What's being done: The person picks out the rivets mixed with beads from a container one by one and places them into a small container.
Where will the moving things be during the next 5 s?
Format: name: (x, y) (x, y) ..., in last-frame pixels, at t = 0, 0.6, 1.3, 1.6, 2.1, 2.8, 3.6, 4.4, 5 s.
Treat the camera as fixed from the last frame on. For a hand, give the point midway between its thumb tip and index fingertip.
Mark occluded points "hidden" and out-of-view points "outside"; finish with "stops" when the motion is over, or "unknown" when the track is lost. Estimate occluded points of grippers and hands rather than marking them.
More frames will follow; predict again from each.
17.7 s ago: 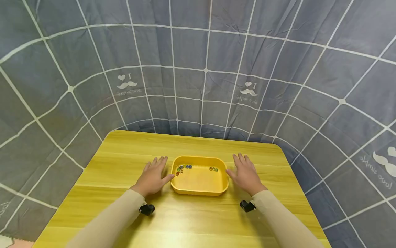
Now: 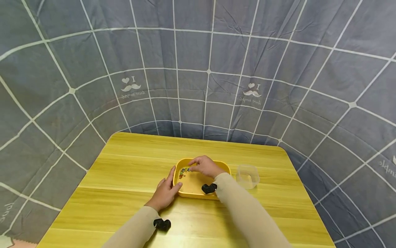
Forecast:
right hand: (186, 168) (179, 174) (177, 177) (177, 178) (179, 179) (179, 177) (177, 181) stops

